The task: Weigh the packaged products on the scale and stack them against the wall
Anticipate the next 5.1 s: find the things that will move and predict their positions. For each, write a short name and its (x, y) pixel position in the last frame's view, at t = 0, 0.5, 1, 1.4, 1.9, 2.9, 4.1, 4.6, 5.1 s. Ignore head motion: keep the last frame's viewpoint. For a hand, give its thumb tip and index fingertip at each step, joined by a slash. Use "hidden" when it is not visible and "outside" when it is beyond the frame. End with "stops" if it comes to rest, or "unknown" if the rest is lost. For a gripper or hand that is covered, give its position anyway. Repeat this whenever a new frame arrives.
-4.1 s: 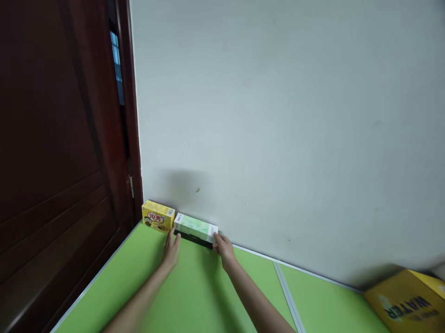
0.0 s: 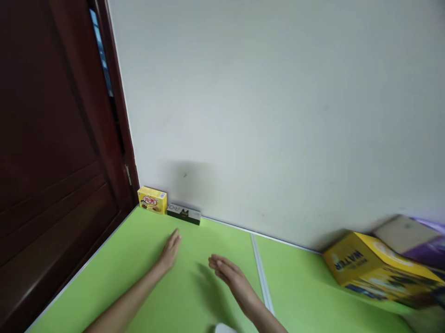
silver and black R&O box: (184, 214) (185, 214) (198, 227) outside outside outside outside stops
small yellow snack box: (152, 200) (152, 200) (152, 200) (152, 200) (152, 200) (152, 200) (152, 200) (150, 200) (164, 211)
left hand: (180, 237)/(179, 230) (172, 214)/(169, 209) (178, 231)/(177, 223) outside outside/(164, 327) outside unknown
right hand: (217, 259)/(210, 256) (202, 214)/(199, 211) (220, 228)/(219, 222) outside outside unknown

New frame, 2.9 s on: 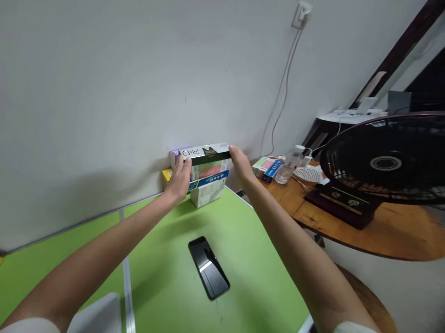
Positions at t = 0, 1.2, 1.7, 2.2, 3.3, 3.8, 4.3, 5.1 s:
small yellow snack box: outside outside outside outside outside (124, 289) (214, 208) (210, 202)

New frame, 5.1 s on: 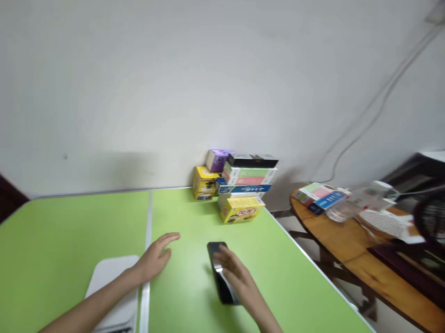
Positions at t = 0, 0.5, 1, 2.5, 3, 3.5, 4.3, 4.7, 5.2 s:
silver and black R&O box: (252, 160) (252, 160) (252, 160) (252, 160) (252, 161) (211, 194) (109, 293) (109, 293) (100, 243)
white digital kitchen scale: (113, 294) (113, 294) (103, 314) (97, 319) stops
left hand: (171, 252)/(181, 236) (70, 295)/(82, 273) (64, 310)/(83, 284) (135, 255)/(150, 238) (233, 157)/(230, 154) (175, 201)/(180, 188) (29, 326)/(43, 294) (13, 330)/(38, 299) (41, 257)/(61, 243)
right hand: (224, 266)/(220, 246) (132, 273)/(139, 257) (121, 292)/(128, 273) (194, 252)/(191, 238) (277, 155)/(274, 155) (246, 209)/(239, 193) (150, 307)/(163, 280) (153, 301)/(166, 277) (112, 247)/(127, 233)

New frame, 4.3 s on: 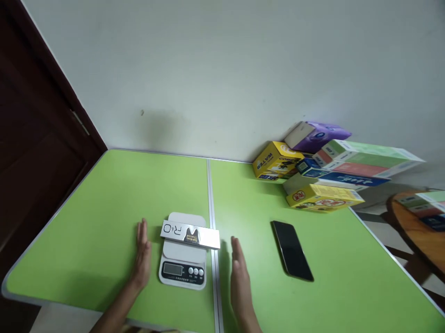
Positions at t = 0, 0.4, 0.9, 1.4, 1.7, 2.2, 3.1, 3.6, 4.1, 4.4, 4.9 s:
green and white toothpaste box: (372, 155) (372, 155) (372, 155) (372, 155) (372, 155) (372, 155) (367, 153) (363, 151) (231, 217) (189, 229) (191, 233)
silver and black R&O box: (191, 235) (191, 235) (176, 195) (153, 153) stops
left hand: (144, 239)/(142, 221) (137, 239)/(140, 224) (143, 196)/(148, 189) (137, 148)/(139, 149) (139, 148)/(140, 149) (188, 205)/(189, 197) unknown
right hand: (235, 258)/(236, 240) (239, 255)/(240, 239) (198, 203)/(201, 193) (163, 151)/(167, 150) (162, 151)/(168, 150) (202, 214)/(192, 207) outside/(443, 148) outside (314, 275)/(295, 238) (231, 268)/(230, 241) (261, 259)/(260, 244)

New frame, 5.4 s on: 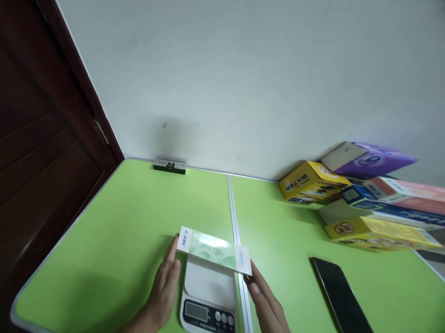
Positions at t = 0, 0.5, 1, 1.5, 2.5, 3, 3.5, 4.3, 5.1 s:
green and white toothpaste box: (214, 251) (174, 162) (175, 161) (173, 160) stops
pink and white toothpaste box: (410, 192) (410, 192) (410, 192) (410, 192) (410, 192) (416, 188) (390, 235) (214, 269) (197, 204)
left hand: (174, 257)/(175, 237) (150, 158)/(155, 156) (152, 156)/(157, 155) (153, 153)/(158, 154) (414, 235)/(388, 219) unknown
right hand: (252, 278)/(247, 257) (190, 164)/(192, 160) unknown

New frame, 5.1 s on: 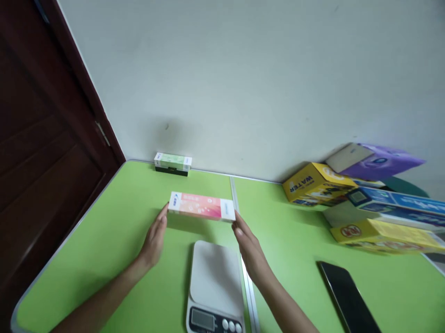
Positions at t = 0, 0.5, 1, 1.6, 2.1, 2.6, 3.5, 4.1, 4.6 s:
pink and white toothpaste box: (202, 207) (174, 155) stops
blue toothpaste box: (398, 204) (398, 204) (398, 204) (398, 204) (392, 197) outside (221, 267) (223, 269) (196, 211)
left hand: (164, 216)/(169, 204) (152, 152)/(158, 151) (154, 152)/(150, 151) (395, 267)/(376, 255) unknown
right hand: (236, 229)/(233, 210) (186, 157)/(191, 150) (198, 154)/(195, 152) outside/(428, 262) outside outside (300, 316)/(288, 282) (288, 305)/(272, 276) (238, 224)/(231, 212)

